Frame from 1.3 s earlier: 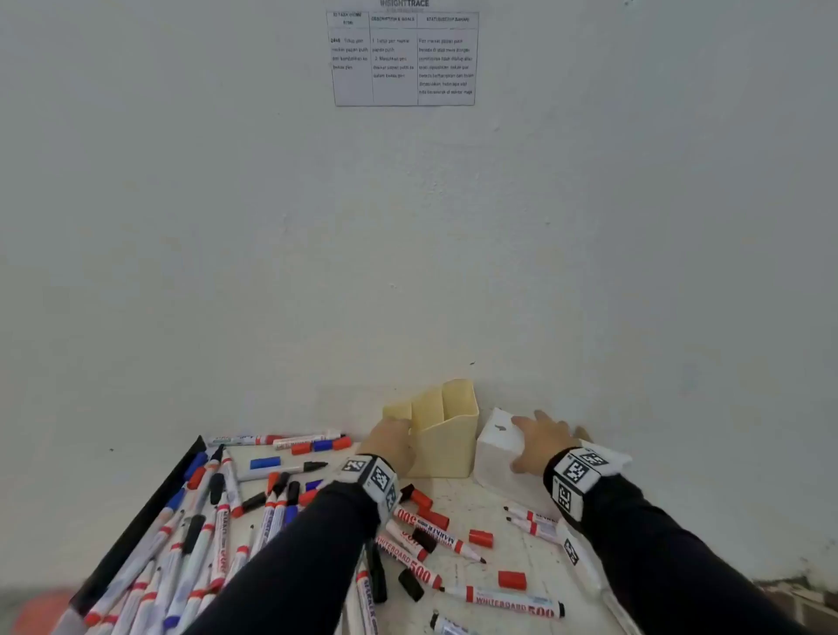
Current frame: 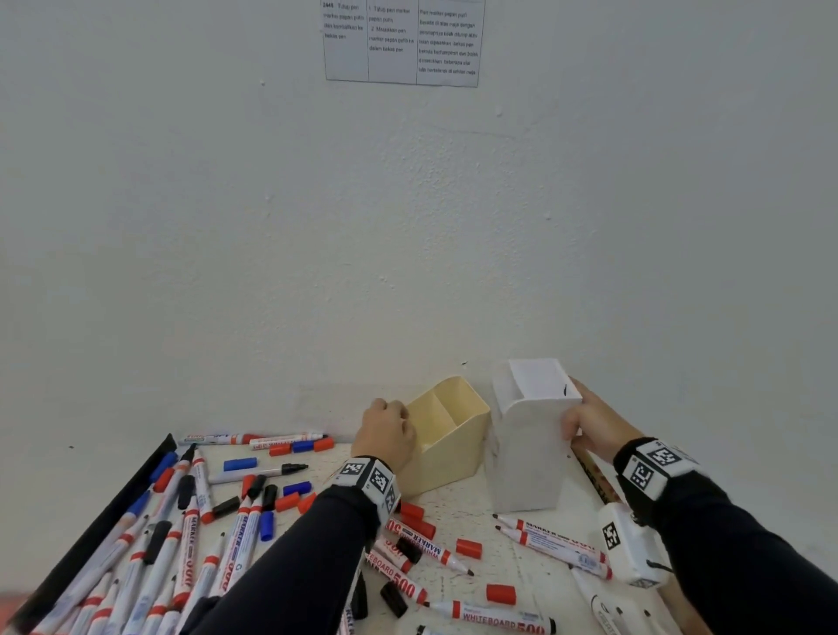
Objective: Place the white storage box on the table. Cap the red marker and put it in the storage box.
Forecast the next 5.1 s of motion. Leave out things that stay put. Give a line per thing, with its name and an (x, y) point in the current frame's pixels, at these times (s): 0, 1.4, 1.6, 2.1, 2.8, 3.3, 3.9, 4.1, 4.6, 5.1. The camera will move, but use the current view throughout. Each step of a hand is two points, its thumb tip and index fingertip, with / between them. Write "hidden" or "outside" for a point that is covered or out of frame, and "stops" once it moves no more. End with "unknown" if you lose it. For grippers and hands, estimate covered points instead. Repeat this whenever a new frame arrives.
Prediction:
white storage box: (530, 432) (535, 412) (542, 411) (538, 401) (541, 408) stops
cream storage box: (445, 435) (453, 439) (466, 442) stops
red marker: (550, 537) (550, 537) (550, 537) (550, 537) (550, 537) (529, 532) (508, 519) (481, 522) (459, 560) (441, 576)
red marker cap: (411, 511) (411, 511) (411, 511) (411, 511) (411, 511) (411, 511) (438, 516) (446, 525) (394, 565) (376, 583)
left hand: (408, 414)/(407, 412) (409, 431)/(416, 435) (424, 441)/(432, 442) (430, 438)/(442, 446) (416, 455)/(421, 463) (417, 503)/(420, 502) (432, 492)/(433, 486) (436, 494)/(445, 486) (404, 516)/(416, 494) (399, 526)/(381, 514)
right hand: (563, 433)/(538, 378) (503, 413)/(543, 375) (524, 421)/(560, 367) (522, 410)/(587, 364) (524, 437)/(571, 432) (526, 526)/(534, 522) (510, 495)/(506, 505) (489, 493)/(481, 504) (472, 509)/(467, 515) (458, 519)/(451, 526)

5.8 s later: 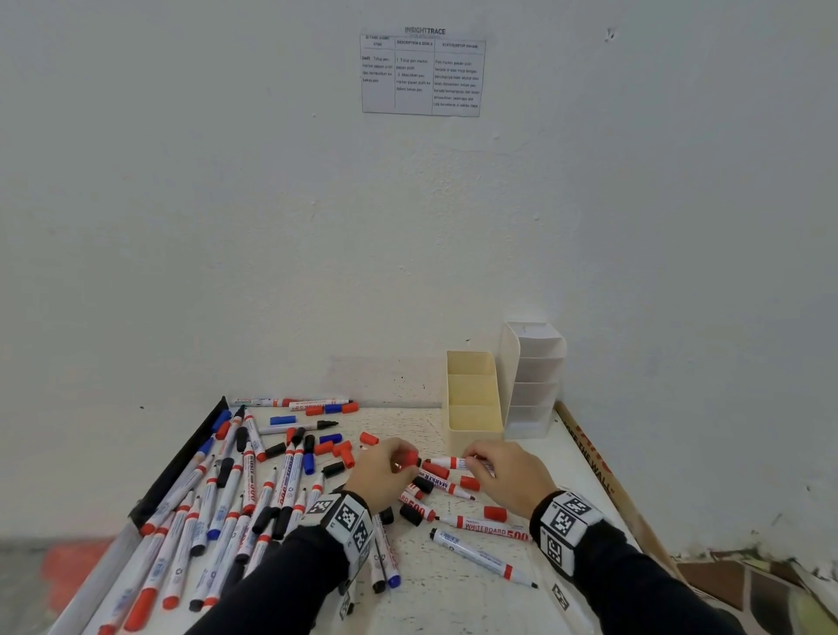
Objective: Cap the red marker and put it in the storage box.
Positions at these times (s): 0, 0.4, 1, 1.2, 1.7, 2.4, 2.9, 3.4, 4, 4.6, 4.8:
red marker: (452, 462) (453, 462) (452, 476) (451, 479) (495, 427) (482, 396) (494, 401) stops
red marker cap: (409, 458) (415, 452) (437, 469) (446, 475) (475, 413) (488, 383) (499, 389) stops
red marker: (521, 466) (521, 466) (521, 466) (521, 466) (521, 466) (521, 466) (511, 467) (447, 448) (409, 467) (393, 502) (368, 501)
red marker cap: (470, 483) (470, 483) (470, 483) (470, 483) (470, 483) (475, 482) (443, 433) (406, 440) (378, 455) (373, 508) (379, 486)
left hand: (417, 463)/(418, 446) (420, 454)/(416, 444) (423, 530)/(415, 486) (418, 528)/(420, 490) (458, 433)/(463, 432) (463, 478)/(467, 471) (449, 435)/(452, 417) (409, 434)/(395, 431) (382, 446)/(370, 447) (379, 491)/(384, 505) (356, 492)/(357, 467)
right hand: (466, 453)/(460, 455) (466, 453)/(460, 454) (438, 479)/(436, 486) (446, 477)/(451, 507) (492, 425)/(488, 433) (480, 388)/(478, 374) (517, 474)/(514, 471) (454, 445)/(445, 442) (423, 457)/(414, 452) (393, 493)/(389, 488) (372, 499)/(378, 511)

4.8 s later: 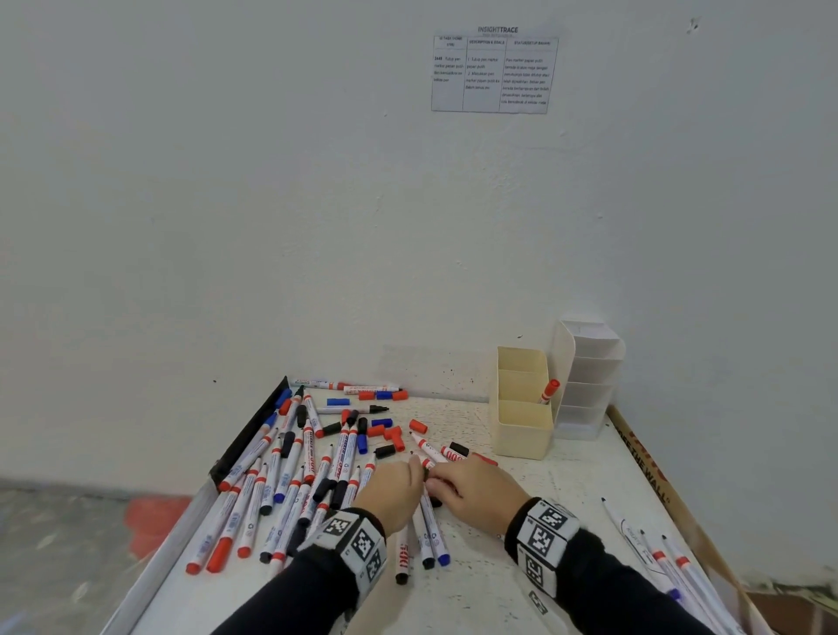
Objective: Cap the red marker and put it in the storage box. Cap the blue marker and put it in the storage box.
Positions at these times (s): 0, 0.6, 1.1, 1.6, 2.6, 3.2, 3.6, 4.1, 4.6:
red marker: (427, 478) (478, 422) (525, 375) (517, 382) (503, 394) stops
red marker cap: (437, 465) (458, 408) (534, 361) (521, 369) (496, 384) stops
blue marker: (435, 530) (435, 530) (397, 474) (368, 430) (329, 434) (382, 436) (412, 432) (485, 361) (524, 367)
blue marker cap: hidden (376, 429) hidden hidden (363, 410) (406, 412) (423, 421) (508, 333) (536, 336)
black marker: (423, 537) (423, 537) (423, 537) (423, 537) (423, 537) (423, 537) (423, 537) (423, 537) (391, 462)
left hand: (410, 471)/(411, 449) (442, 462)/(442, 483) (421, 483)/(405, 478) (378, 439)/(371, 449) (328, 445)/(326, 440) (372, 438)/(380, 433) (418, 419)/(418, 453) (398, 463)/(386, 454) (396, 471)/(381, 455)
right hand: (426, 479)/(431, 491) (464, 419)/(465, 424) (536, 364)/(529, 352) (513, 384)/(510, 375) (370, 407)/(354, 401) (404, 413)/(398, 407) (421, 391)/(426, 420) (497, 331)/(494, 331) (530, 334)/(527, 336)

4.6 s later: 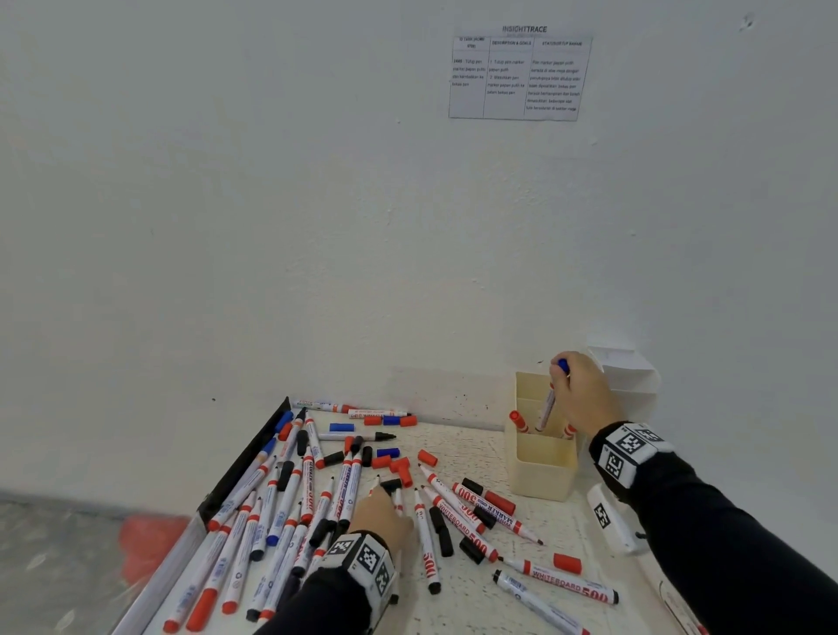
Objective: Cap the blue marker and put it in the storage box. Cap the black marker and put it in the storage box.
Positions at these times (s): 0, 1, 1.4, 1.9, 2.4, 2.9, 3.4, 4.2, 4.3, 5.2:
blue marker: (549, 403) (524, 458) stops
blue marker cap: (562, 367) (512, 451) stops
black marker: (397, 524) (393, 540) (406, 545) (421, 545) (423, 556) (440, 568) (482, 531) (552, 389) (542, 390) (549, 409)
black marker cap: (471, 550) (466, 516) (464, 501) (465, 521) (442, 527) (452, 546) (510, 483) (571, 381) (557, 376) (561, 403)
black marker: (426, 543) (426, 543) (426, 543) (426, 543) (426, 543) (423, 531) (420, 520) (405, 499) (405, 492) (358, 489)
left hand: (403, 514)/(387, 493) (400, 535)/(396, 522) (404, 540)/(408, 517) (410, 540)/(421, 521) (424, 548)/(431, 524) (437, 549)/(446, 578) (439, 545)/(446, 538) (412, 531)/(394, 499) (406, 528)/(392, 498) (345, 507)/(355, 515)
right hand: (555, 364)/(551, 366) (457, 544)/(464, 528) (460, 506)/(464, 498) (459, 526)/(442, 506) (448, 529)/(440, 521) (452, 509)/(458, 549) (506, 465)/(505, 480) (568, 382)/(562, 368) (557, 378)/(551, 366) (430, 549)/(441, 518)

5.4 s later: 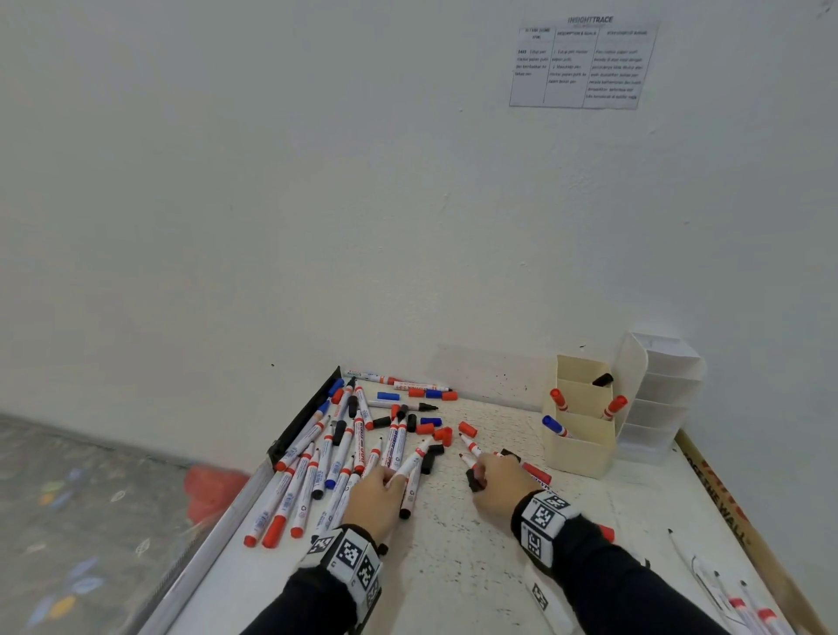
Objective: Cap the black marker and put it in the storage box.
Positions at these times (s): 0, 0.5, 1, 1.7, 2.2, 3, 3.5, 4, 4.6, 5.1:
black marker: (409, 465) (438, 479) (462, 469) (590, 366) hidden hidden hidden hidden hidden hidden
black marker cap: (474, 479) (464, 464) (476, 455) (604, 344) (601, 357) (594, 376) stops
black marker: hidden hidden hidden (402, 436) (401, 433) (412, 467) (435, 480) (456, 457) (587, 365) hidden
black marker cap: (481, 484) (481, 484) (481, 484) (481, 484) (481, 484) (461, 457) (458, 464) (467, 445) (594, 343) (575, 370)
black marker: (411, 490) (411, 490) (411, 490) (411, 490) (411, 490) (411, 490) (411, 490) (411, 490) (411, 490) (439, 489)
left hand: (402, 468)/(404, 476) (420, 480)/(425, 480) (459, 462)/(452, 499) (421, 464)/(416, 459) (432, 464)/(420, 467) (397, 475)/(397, 467) (445, 473)/(440, 483) (457, 443)/(463, 489) (442, 489)/(425, 489) (445, 480)/(437, 487)
right hand: (476, 488)/(469, 477) (466, 457)/(454, 455) (474, 423)/(480, 454) (601, 345)/(597, 336) (574, 367)/(571, 364) (464, 453)/(451, 453) (455, 431)/(461, 468) (458, 417)/(462, 443) (587, 345)/(587, 338) (574, 373)/(575, 377)

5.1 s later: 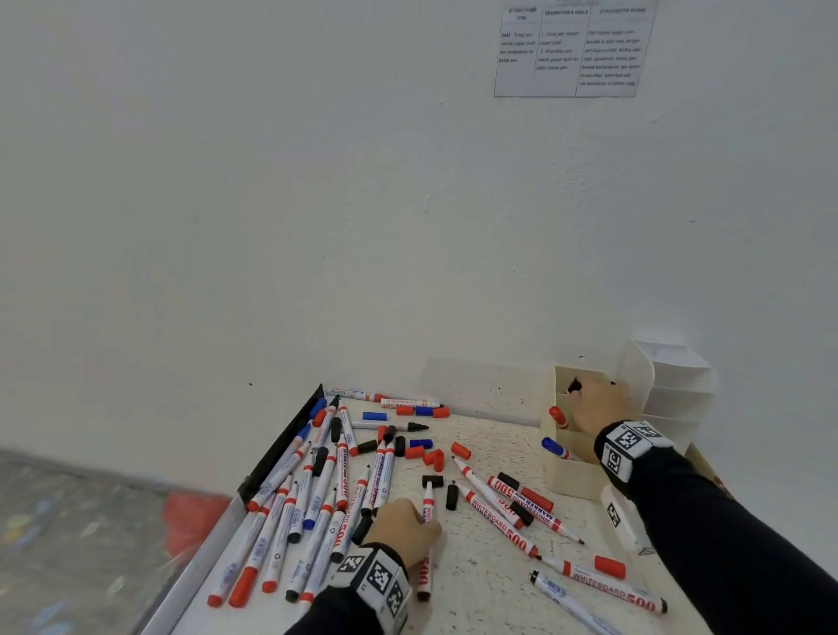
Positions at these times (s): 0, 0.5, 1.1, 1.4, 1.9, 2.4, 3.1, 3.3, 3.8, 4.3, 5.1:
black marker: (427, 539) (414, 494) (450, 505) (453, 514) (460, 520) (467, 529) (509, 526) (579, 452) (590, 379) hidden hidden
black marker cap: (452, 496) (452, 493) (500, 497) (518, 489) (487, 509) (498, 515) (539, 487) (614, 419) (608, 367) (606, 374) (604, 385)
black marker: (574, 606) (574, 606) (574, 606) (574, 606) (574, 606) (574, 606) (574, 606) (574, 606) (537, 560) (453, 500) (468, 512)
black marker cap: (521, 513) (521, 513) (521, 513) (521, 513) (521, 513) (521, 513) (521, 513) (521, 513) (521, 513) (521, 513) (517, 481)
left hand: (437, 516)/(427, 524) (418, 502)/(413, 499) (439, 510)/(444, 503) (441, 517)/(446, 513) (447, 517)/(454, 511) (469, 527)/(473, 536) (516, 544)/(501, 502) (546, 545)/(552, 530) (519, 552)/(525, 541) (457, 501)/(453, 500) (466, 520)/(467, 519)
right hand: (574, 389)/(576, 392) (444, 498)/(442, 479) (487, 497)/(488, 486) (517, 496)/(510, 484) (486, 506)/(480, 497) (492, 483)/(507, 531) (537, 464)/(539, 491) (608, 412)/(599, 409) (611, 363)/(601, 352) (564, 372)/(565, 377) (513, 482)/(500, 476)

